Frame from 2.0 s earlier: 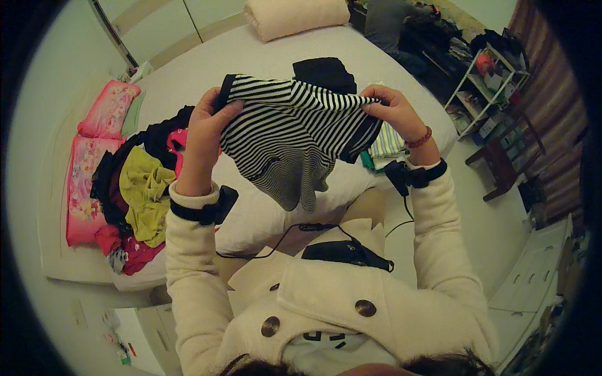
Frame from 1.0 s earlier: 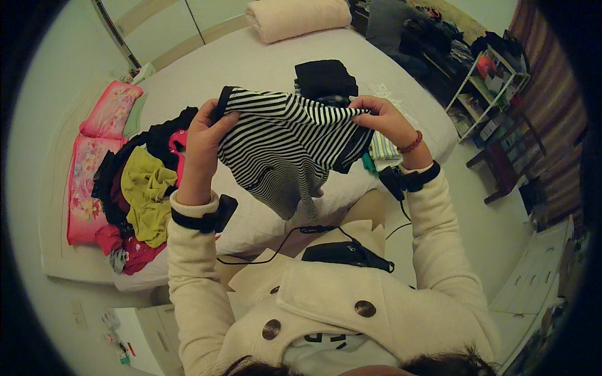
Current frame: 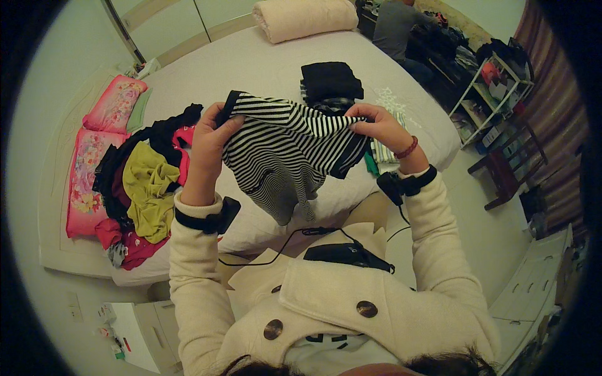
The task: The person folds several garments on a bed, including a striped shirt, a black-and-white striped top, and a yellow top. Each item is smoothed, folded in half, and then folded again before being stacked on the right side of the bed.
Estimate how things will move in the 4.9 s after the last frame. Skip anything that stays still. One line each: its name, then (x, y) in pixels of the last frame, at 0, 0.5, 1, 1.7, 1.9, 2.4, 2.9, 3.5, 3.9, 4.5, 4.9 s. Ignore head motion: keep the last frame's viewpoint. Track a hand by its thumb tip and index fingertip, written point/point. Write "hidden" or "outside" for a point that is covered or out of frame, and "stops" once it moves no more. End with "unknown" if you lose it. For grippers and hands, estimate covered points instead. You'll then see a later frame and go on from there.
black-and-white striped T-shirt: (290, 147) (290, 148) (268, 166) (229, 83) (253, 143) (265, 179) (254, 175) (232, 201) (273, 180) (275, 185) (274, 177)
left hand: (239, 118)/(238, 107) (240, 119)/(239, 108) (221, 143)/(228, 125) (186, 106)/(183, 94) (231, 175)/(234, 163) (249, 226)/(252, 221) (261, 212)/(264, 202) (197, 181)/(198, 173) (231, 223)/(236, 213) (267, 211)/(263, 206) (229, 187)/(231, 180)
right hand: (351, 128)/(346, 122) (352, 129)/(345, 122) (354, 155)/(340, 150) (299, 81)/(294, 72) (308, 147)/(304, 141) (297, 223)/(295, 222) (279, 179)/(279, 176) (290, 154)/(289, 150) (332, 171)/(335, 167) (328, 162)/(333, 162) (306, 125)/(305, 124)

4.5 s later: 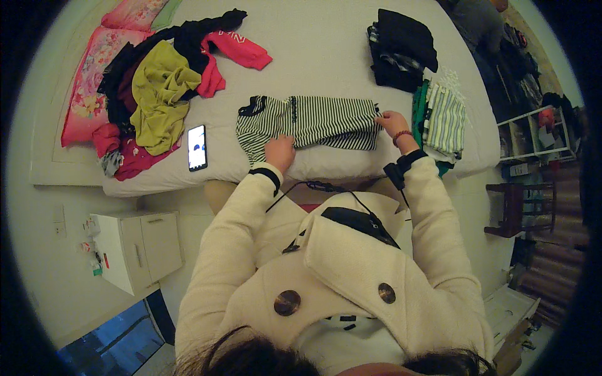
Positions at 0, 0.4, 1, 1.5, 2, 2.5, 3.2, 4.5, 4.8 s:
black-and-white striped T-shirt: (310, 122) (314, 115) (329, 122) (329, 117) (328, 120) (327, 115) (334, 105) (381, 82) (361, 62)
left hand: (292, 149)/(289, 141) (258, 110)/(261, 102) (341, 94)/(333, 85) (342, 70)/(337, 70) (342, 80)/(337, 80) (334, 73)/(328, 74) (349, 90)/(345, 80) (385, 145)/(380, 106) (334, 99)/(339, 93)
right hand: (376, 119)/(380, 121) (369, 72)/(368, 70) (349, 80)/(346, 79) (347, 123)/(344, 114) (363, 131)/(364, 130) (369, 137)/(376, 134) (350, 77)/(351, 72) (447, 21)/(440, 13) (441, 15)/(436, 10)

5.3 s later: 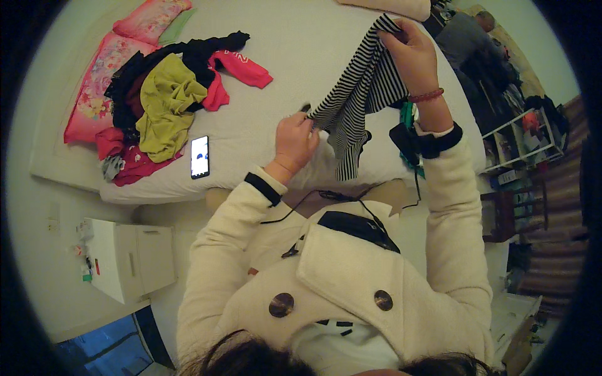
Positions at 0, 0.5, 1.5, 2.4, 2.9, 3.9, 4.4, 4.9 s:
black-and-white striped T-shirt: (356, 94) (366, 78) (332, 90) (298, 80) (314, 147) (315, 149) (309, 148) (309, 148)
left hand: (318, 132)/(311, 127) (329, 107)/(320, 100) (265, 90)/(262, 81) (240, 57)/(241, 48) (287, 174)/(289, 167) (267, 131)/(260, 132) (254, 148)/(255, 156) (260, 158)/(261, 162)
right hand: (381, 33)/(387, 24) (396, 38)/(402, 27) (412, 59)/(409, 59) (366, 65)/(368, 63) (382, 159)/(381, 156) (350, 143)/(351, 129) (340, 160)/(342, 138) (340, 166)/(339, 149)

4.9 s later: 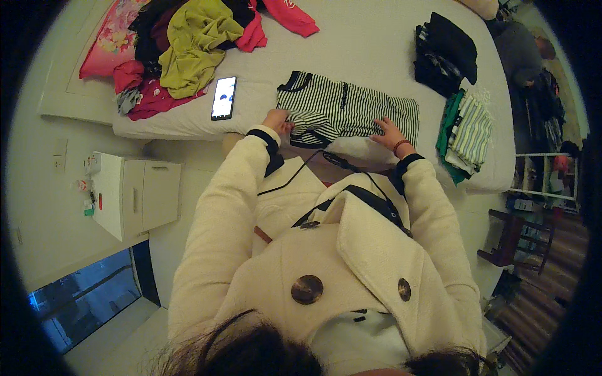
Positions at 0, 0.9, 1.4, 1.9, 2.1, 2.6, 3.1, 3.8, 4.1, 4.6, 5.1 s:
black-and-white striped T-shirt: (344, 111) (343, 112) (346, 117) (348, 109) (346, 110) (348, 108) (349, 106) (346, 107) (344, 107) (322, 98) (324, 104)
left hand: (289, 109)/(289, 114) (283, 96)/(277, 90) (296, 82)/(296, 79) (337, 109)/(344, 91) (322, 122)/(325, 99) (306, 133)/(313, 109) (304, 137)/(316, 116) (283, 108)/(277, 109) (288, 113)/(284, 110) (326, 103)/(328, 110) (322, 112)/(317, 98)
right hand: (372, 138)/(375, 119) (393, 113)/(393, 110) (409, 109)/(411, 106) (375, 113)/(379, 94) (393, 129)/(397, 112) (508, 129)/(519, 127) (466, 121)/(467, 115) (417, 126)/(416, 133) (405, 117)/(407, 119) (336, 116)/(339, 104) (366, 111)/(371, 108)

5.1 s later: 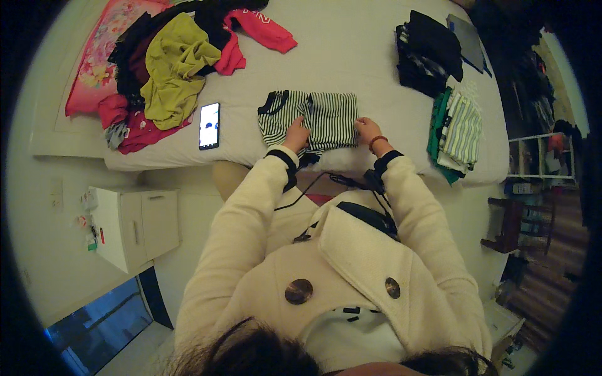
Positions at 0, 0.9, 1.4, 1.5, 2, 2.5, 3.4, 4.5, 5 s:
black-and-white striped T-shirt: (310, 120) (323, 125) (313, 128) (306, 121) (317, 114) (367, 107) (481, 135) (468, 131) (468, 131)
left hand: (309, 129)/(303, 114) (293, 120)/(288, 107) (293, 122)/(299, 117) (279, 116)/(294, 114) (306, 105)/(307, 99) (359, 119)/(357, 102) (466, 124)/(459, 110) (353, 105)/(351, 104) (279, 120)/(277, 115)
right hand: (353, 122)/(358, 118) (360, 122)/(365, 118) (320, 117)/(328, 98) (292, 136)/(294, 114) (339, 115)/(349, 108) (378, 107)/(371, 103) (499, 135)/(497, 120) (386, 90)/(390, 81) (306, 150)/(311, 123)

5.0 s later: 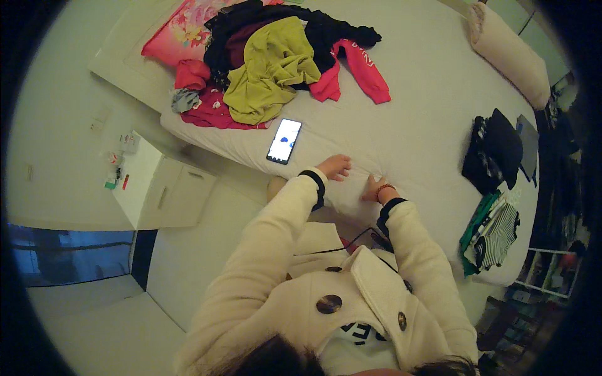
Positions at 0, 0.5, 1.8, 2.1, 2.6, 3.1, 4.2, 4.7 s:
yellow-green top: (270, 68) (272, 66) (403, 173) (425, 167) (423, 183) (449, 194) (453, 192) (435, 178)
left hand: (349, 163)/(347, 157) (275, 102)/(255, 90) (394, 229)/(389, 230) (389, 186)/(388, 178) (399, 182)/(399, 156) (411, 168)/(411, 161) (427, 156)/(432, 157) (497, 148)/(495, 134)
right hand: (360, 200)/(373, 177) (360, 202)/(375, 177) (431, 189)/(428, 182) (450, 190)/(453, 173) (473, 196)/(466, 181) (507, 216)/(502, 196) (524, 213)/(520, 194) (443, 210)/(434, 206)

